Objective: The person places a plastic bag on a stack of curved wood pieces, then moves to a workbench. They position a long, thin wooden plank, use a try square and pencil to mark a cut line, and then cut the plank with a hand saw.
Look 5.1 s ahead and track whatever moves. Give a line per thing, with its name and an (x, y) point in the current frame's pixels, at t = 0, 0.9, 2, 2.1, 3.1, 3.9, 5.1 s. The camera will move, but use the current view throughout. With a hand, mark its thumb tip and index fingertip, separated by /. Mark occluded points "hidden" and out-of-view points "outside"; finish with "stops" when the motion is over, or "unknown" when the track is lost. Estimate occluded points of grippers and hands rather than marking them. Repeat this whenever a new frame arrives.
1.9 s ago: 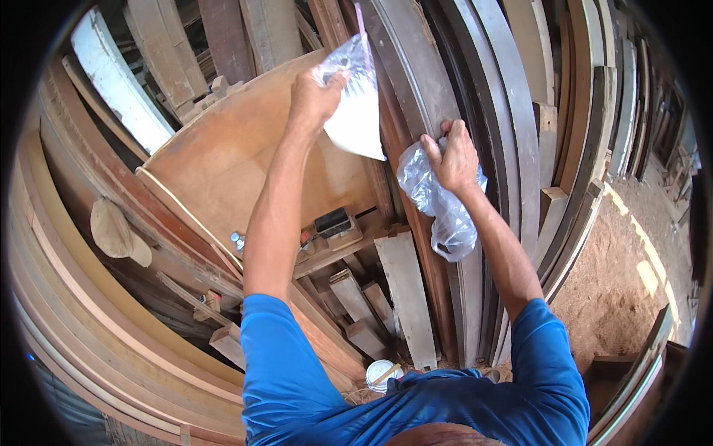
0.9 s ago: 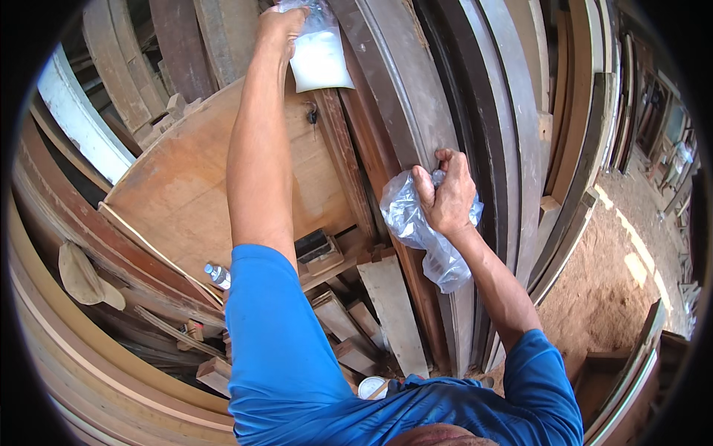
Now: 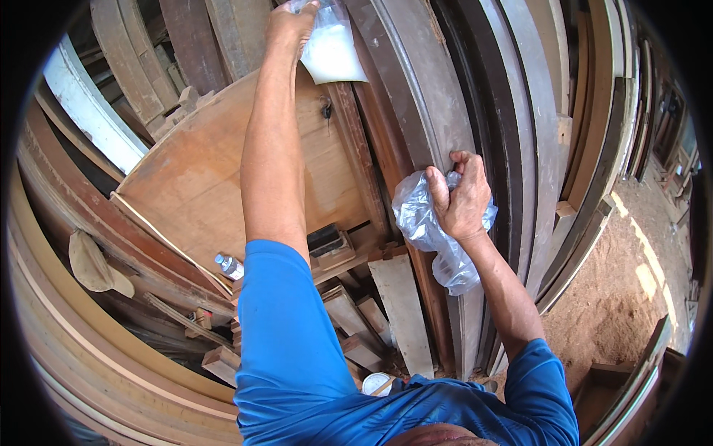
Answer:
clear bag of white liquid: (329, 42) (336, 47) (336, 49) (335, 49) (342, 63) stops
empty translucent plastic carrier bag: (439, 226) (438, 227) (439, 226) (439, 226) (438, 231) (368, 327) (419, 363)
left hand: (309, 8)/(308, 2) (315, 2)/outside (305, 7)/(302, 5) (304, 7)/(302, 4) (337, 213)/(323, 207) (331, 331)/(335, 311) (379, 327)/(384, 310)
right hand: (428, 170)/(456, 156) (426, 171)/(454, 158) (427, 171)/(455, 157) (427, 171)/(455, 157) (429, 167)/(455, 155) (446, 270)/(440, 268) (493, 355)/(514, 298)

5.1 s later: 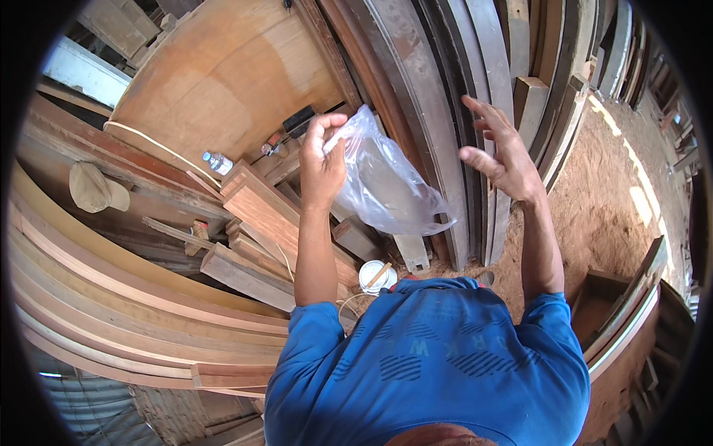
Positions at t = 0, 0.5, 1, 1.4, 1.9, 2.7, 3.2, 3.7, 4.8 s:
empty translucent plastic carrier bag: (384, 178) (458, 162) (539, 293) (523, 176) (420, 148) (417, 195) (418, 194) (419, 245) (414, 214)
left hand: (340, 141)/(341, 122) (452, 236)/(446, 178) (418, 240)/(418, 225) (470, 238)/(457, 178) (394, 217)/(404, 197) (355, 189)/(357, 171) (382, 196)/(391, 184) (377, 267)/(405, 248) (418, 238)/(428, 224)
right hand: (455, 156)/(467, 105) (492, 118)/(486, 108) (519, 295)/(520, 293) (507, 214)/(508, 208) (491, 204)/(501, 177) (477, 152)/(471, 153) (459, 196)/(468, 165) (466, 236)/(457, 214) (437, 230)/(431, 223)

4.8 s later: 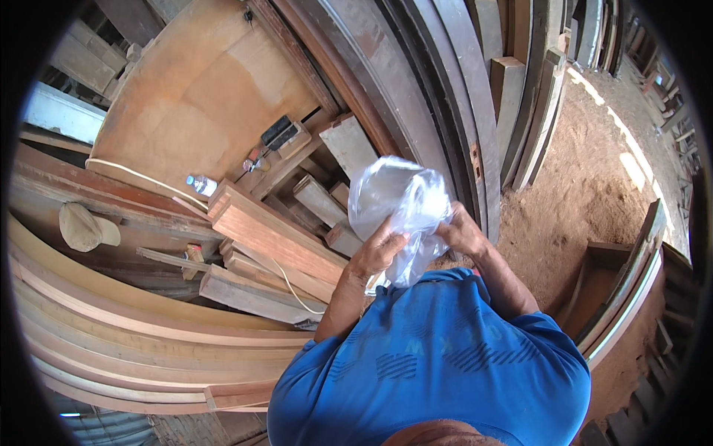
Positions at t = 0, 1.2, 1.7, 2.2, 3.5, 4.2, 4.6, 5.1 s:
empty translucent plastic carrier bag: (401, 214) (384, 222) (419, 204) (415, 223) (404, 223) (501, 146) (513, 133) (427, 64)
left hand: (407, 238)/(417, 222) (376, 219)/(385, 208) (402, 236)/(385, 212) (415, 247)/(410, 227) (408, 225)/(401, 217) (410, 104)/(370, 89) (453, 73)/(420, 61) (464, 78)/(431, 63)
right hand: (426, 227)/(419, 220) (408, 261)/(393, 228) (424, 219)/(425, 214) (419, 233)/(421, 215) (409, 225)/(408, 207) (509, 151)/(507, 139) (518, 138)/(517, 130) (434, 69)/(434, 64)

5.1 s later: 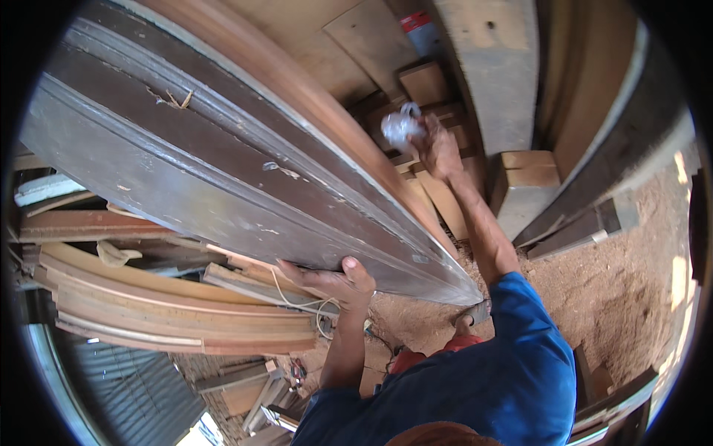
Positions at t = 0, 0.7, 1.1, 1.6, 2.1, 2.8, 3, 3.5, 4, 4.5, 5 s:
left hand: (349, 256)/(277, 258) (372, 278)/(296, 286) (370, 264)/(287, 273) (368, 234)/(290, 237) (389, 341)/(384, 324) (436, 410)/(443, 411) (430, 403)/(436, 402) (423, 392)/(430, 390) (409, 405)/(416, 402) (368, 423)/(372, 419) (350, 430)/(355, 436)
right hand: (411, 139)/(418, 124) (356, 111)/(355, 105) (377, 107)/(375, 93) (486, 246)/(490, 245) (476, 317)/(481, 316) (389, 337)/(392, 336) (402, 325)/(405, 325) (386, 308)/(388, 309) (363, 343)/(367, 344) (350, 360)/(354, 353) (339, 367)/(342, 362)

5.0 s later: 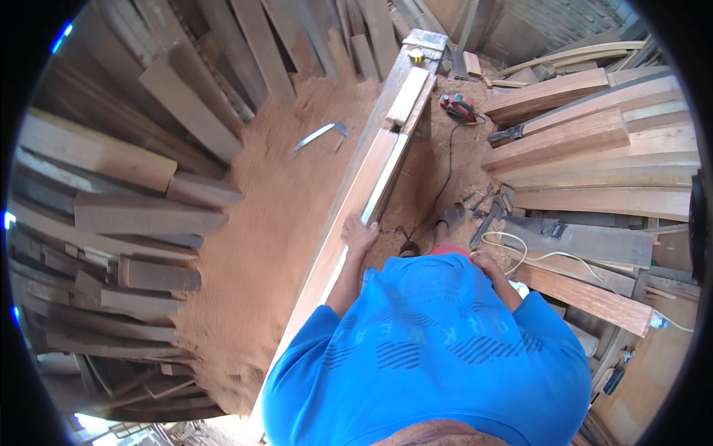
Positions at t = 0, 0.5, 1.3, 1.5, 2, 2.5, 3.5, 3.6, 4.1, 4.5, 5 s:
left hand: (375, 226)/(354, 213) (373, 233)/(342, 227) (371, 228)/(358, 243) (358, 219)/(348, 234) (376, 151)/(357, 158) stops
right hand: (469, 257)/(470, 258) (479, 225)/(482, 229) (469, 203)/(474, 209) (448, 142)/(455, 143) (400, 99)/(418, 86) stops

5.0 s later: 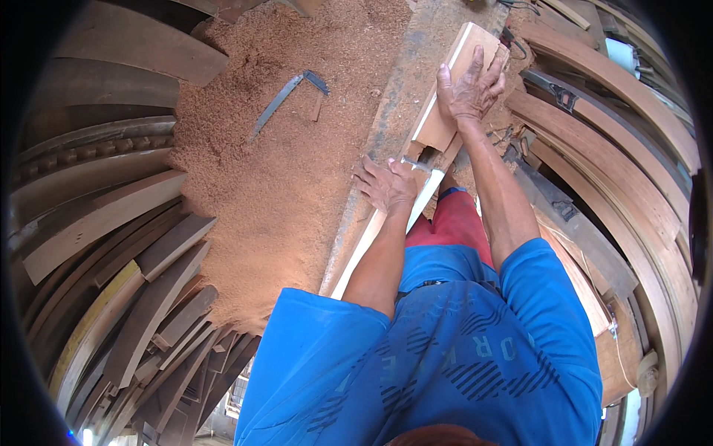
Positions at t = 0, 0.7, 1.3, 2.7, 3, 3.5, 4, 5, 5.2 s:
left hand: (392, 160)/(361, 158) (391, 160)/(361, 158) (388, 159)/(361, 158) (378, 153)/(352, 153) stops
right hand: (441, 69)/(480, 47) (441, 69)/(480, 47) (438, 65)/(477, 45) (441, 152)/(453, 136) (424, 153)/(450, 137) (441, 155)/(453, 137) (436, 157)/(452, 136) (439, 157)/(447, 142) (438, 156)/(443, 144)

